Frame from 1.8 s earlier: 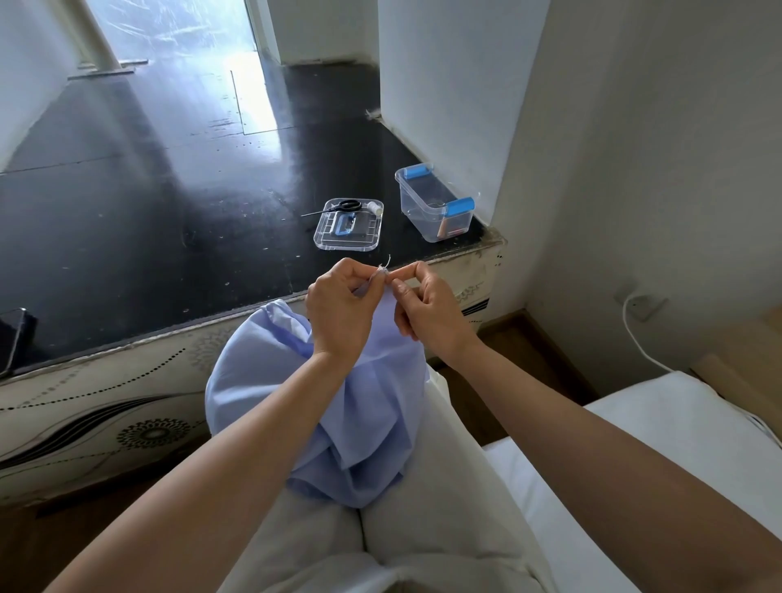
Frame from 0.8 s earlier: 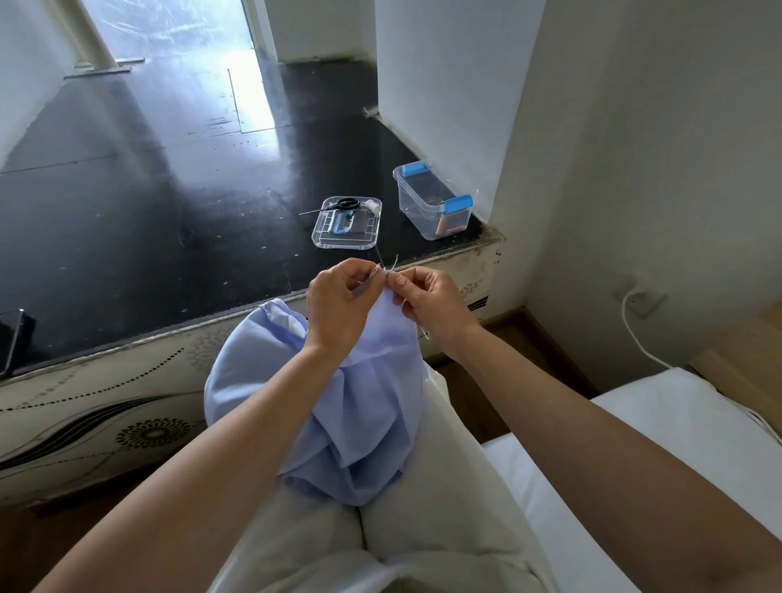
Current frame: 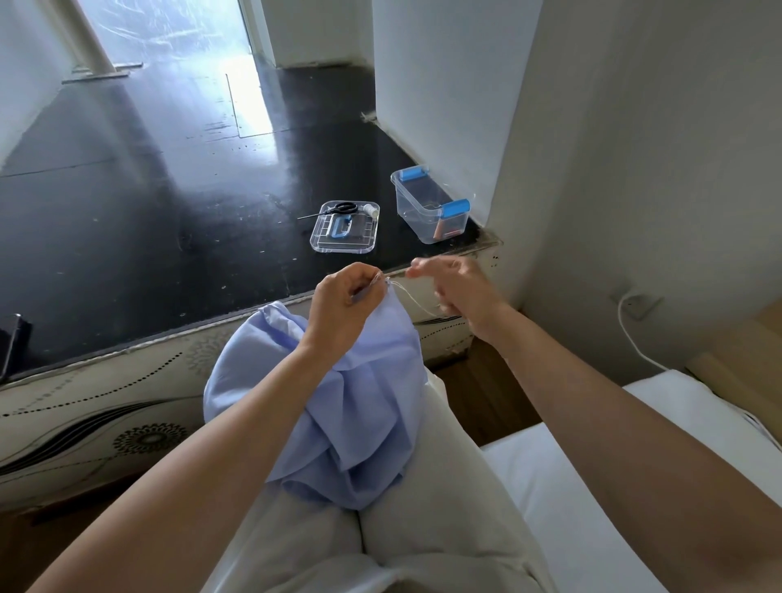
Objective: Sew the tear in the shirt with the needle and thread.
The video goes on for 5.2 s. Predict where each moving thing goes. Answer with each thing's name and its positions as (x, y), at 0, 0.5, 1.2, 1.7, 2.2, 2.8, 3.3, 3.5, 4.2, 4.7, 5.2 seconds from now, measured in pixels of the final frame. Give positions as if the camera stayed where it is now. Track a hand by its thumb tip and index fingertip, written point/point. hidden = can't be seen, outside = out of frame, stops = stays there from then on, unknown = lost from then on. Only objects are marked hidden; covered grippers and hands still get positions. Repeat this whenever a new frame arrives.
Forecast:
sewing needle with white thread: (413, 267) (519, 256) (496, 249) (414, 285) (446, 270) (390, 284) (384, 280) (384, 280) (384, 281) (380, 274) (379, 267)
left hand: (381, 280)/(383, 283) (372, 279)/(377, 279) (373, 278)/(377, 278) (378, 278)/(381, 279) (383, 282)/(386, 283) (371, 272)/(375, 279) (371, 270)/(368, 276) (372, 272)/(370, 279) (381, 277)/(376, 283) (374, 264)/(369, 269) (384, 270)/(378, 273)
right hand: (415, 259)/(411, 275) (483, 258)/(506, 250) (484, 246)/(478, 257) (394, 288)/(389, 298) (433, 255)/(423, 266) (395, 285)/(393, 288) (391, 282)/(385, 284) (391, 284)/(386, 286) (386, 281)/(390, 291) (380, 280)/(382, 280) (387, 274)/(400, 261)

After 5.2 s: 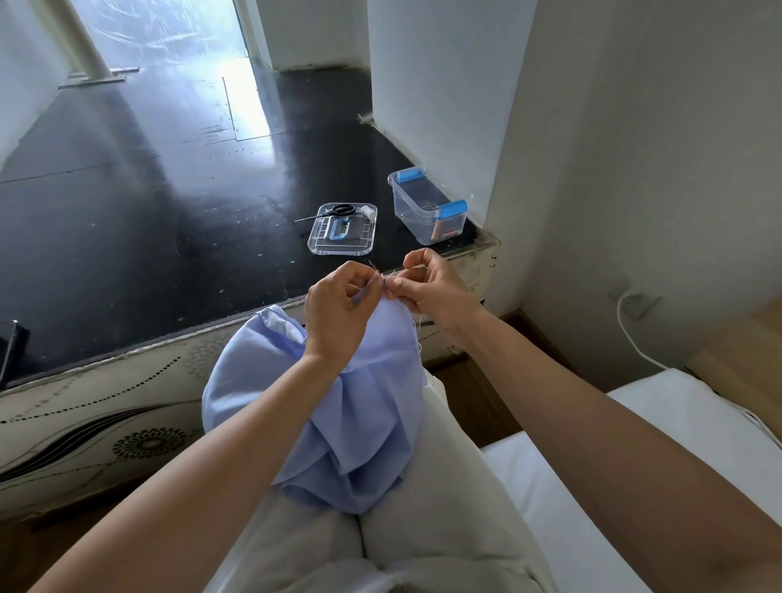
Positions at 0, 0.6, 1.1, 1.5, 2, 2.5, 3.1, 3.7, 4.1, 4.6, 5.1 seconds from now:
sewing needle with white thread: (376, 270) (448, 251) (429, 289) (521, 251) (490, 266) (425, 268) (474, 269) (492, 301) (434, 277) (423, 273) (433, 278)
left hand: (381, 273)/(375, 276) (388, 283)/(392, 282) (375, 274)/(378, 274) (370, 274)/(373, 275) (372, 272)/(372, 271) (378, 275)/(378, 272) (373, 274)/(375, 273) (371, 272)/(374, 271) (374, 274)/(378, 272) (380, 274)/(382, 273) (381, 277)/(385, 275)
right hand: (384, 277)/(398, 263) (455, 250)/(450, 247) (411, 272)/(431, 313) (480, 262)/(499, 268) (462, 267)/(475, 262) (395, 282)/(391, 286) (448, 276)/(447, 283) (475, 304)/(474, 312) (434, 276)/(423, 269) (403, 279)/(405, 284) (416, 280)/(418, 286)

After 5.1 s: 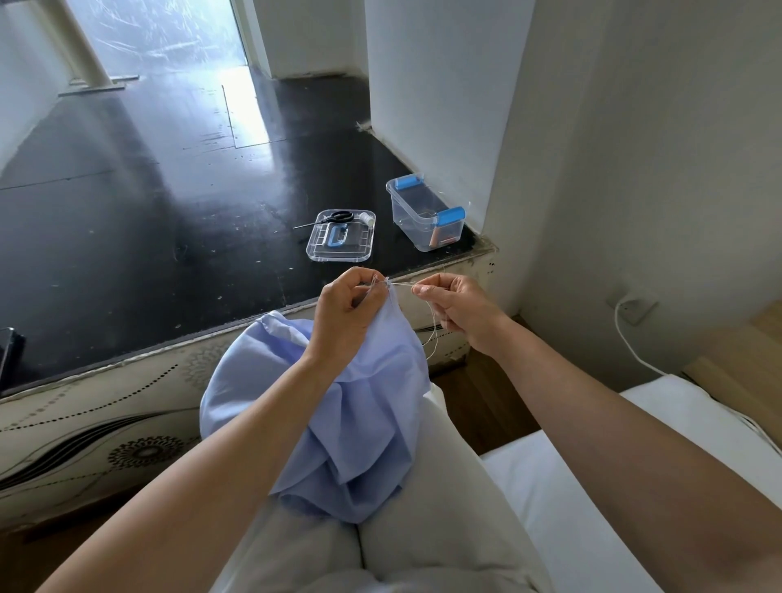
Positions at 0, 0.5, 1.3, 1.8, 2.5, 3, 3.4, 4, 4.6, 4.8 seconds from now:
sewing needle with white thread: (431, 285) (403, 287) (391, 293) (390, 290) (388, 287) (373, 272) (378, 276) (390, 292) (396, 293) (399, 294)
right hand: (414, 287)/(416, 293) (397, 293)/(395, 292) (402, 295)/(390, 291) (401, 293)/(388, 286) (392, 287)/(399, 286) (404, 278)/(413, 271) (442, 279)/(446, 268) (409, 287)/(406, 310) (415, 274)/(406, 291) (396, 278)/(392, 290)

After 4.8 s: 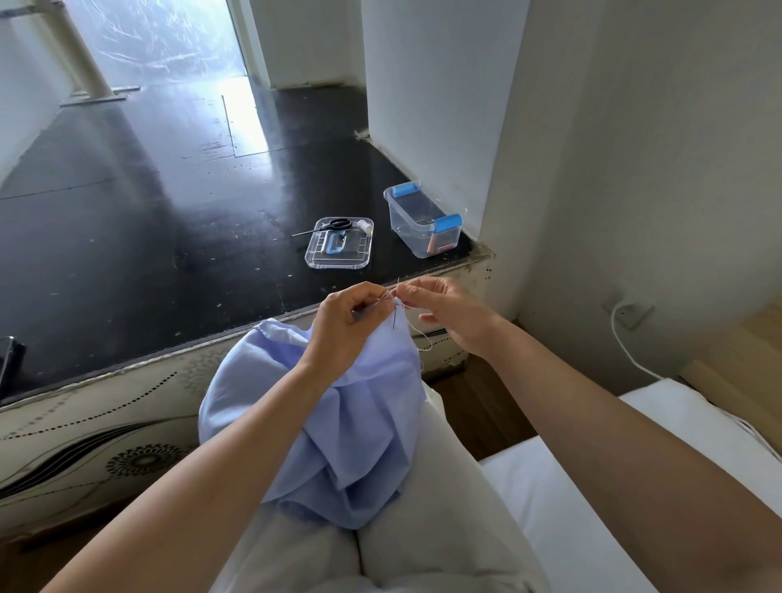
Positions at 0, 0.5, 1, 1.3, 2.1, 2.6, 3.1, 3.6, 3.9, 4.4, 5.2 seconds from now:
sewing needle with white thread: (396, 301) (398, 305) (424, 278) (450, 265) (413, 300) (467, 276) (448, 278) (412, 315) (436, 303) (448, 266) (417, 297)
right hand: (393, 285)/(389, 297) (398, 282)/(398, 289) (423, 265)/(420, 288) (437, 260)/(465, 283) (403, 300)/(397, 304) (470, 264)/(451, 279) (450, 270)/(428, 273) (407, 310)/(394, 326) (436, 287)/(435, 308) (454, 261)/(433, 262) (405, 286)/(414, 313)

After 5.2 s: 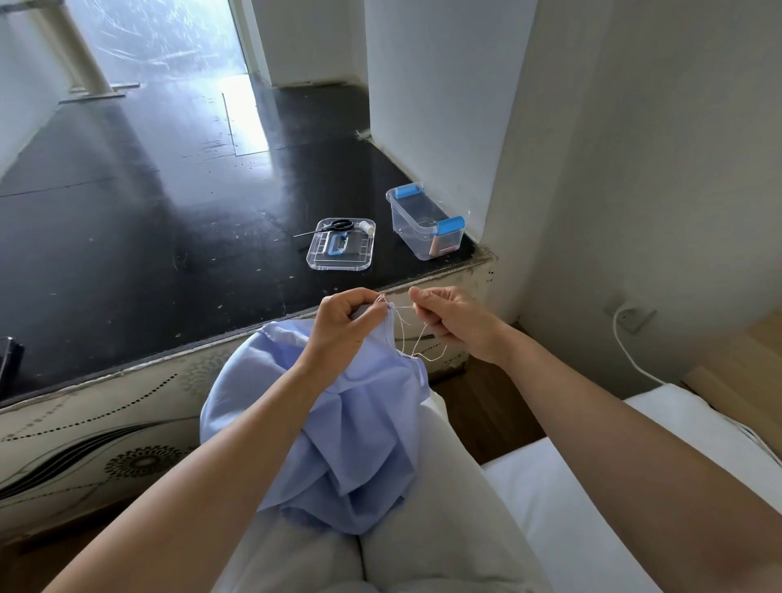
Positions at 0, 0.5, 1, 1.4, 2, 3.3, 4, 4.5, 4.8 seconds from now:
sewing needle with white thread: (422, 302) (463, 268) (420, 301) (452, 259) (415, 297) (471, 283) (422, 298) (414, 300) (413, 301)
right hand: (410, 291)/(419, 318) (470, 260)/(450, 267) (405, 300)/(407, 313) (427, 265)/(435, 278) (392, 306)/(401, 316) (470, 274)/(461, 293) (414, 298)/(410, 293) (409, 297)/(407, 301) (397, 305)/(406, 303)

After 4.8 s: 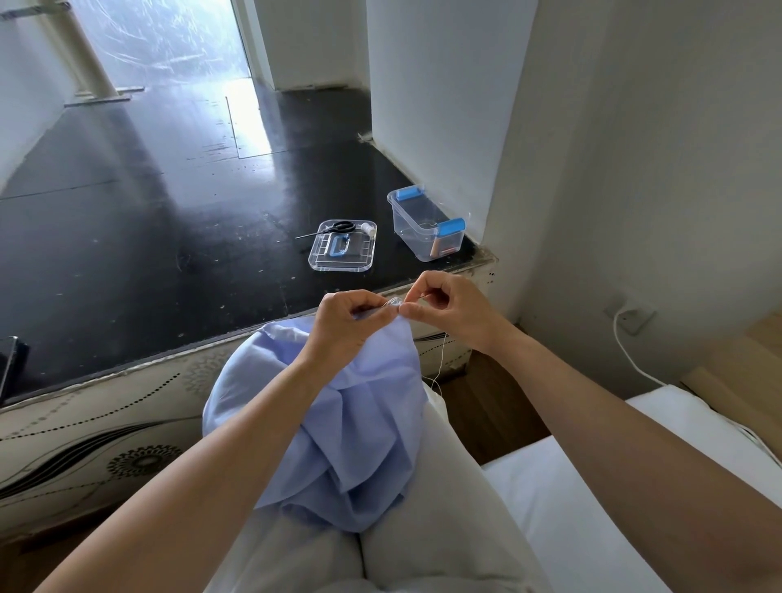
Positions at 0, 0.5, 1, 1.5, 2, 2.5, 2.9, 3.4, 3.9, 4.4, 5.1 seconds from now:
sewing needle with white thread: (413, 301) (413, 303) (406, 305) (403, 303) (405, 302) (426, 282) (432, 245) (459, 258) (435, 276) (450, 266) (458, 270)
left hand: (394, 311)/(394, 305) (391, 307)/(397, 309) (391, 305)/(398, 309) (391, 299)/(398, 306) (393, 304)/(399, 309) (385, 298)/(386, 303) (382, 300)/(383, 307) (364, 289)/(363, 295) stops
right hand: (397, 305)/(406, 303) (402, 308)/(407, 311) (402, 305)/(399, 314) (399, 303)/(398, 314) (400, 304)/(395, 297) (395, 300)/(397, 289) (412, 264)/(410, 266) (441, 261)/(437, 263) (412, 276)/(415, 284) (429, 270)/(425, 256) (446, 266)/(440, 277)

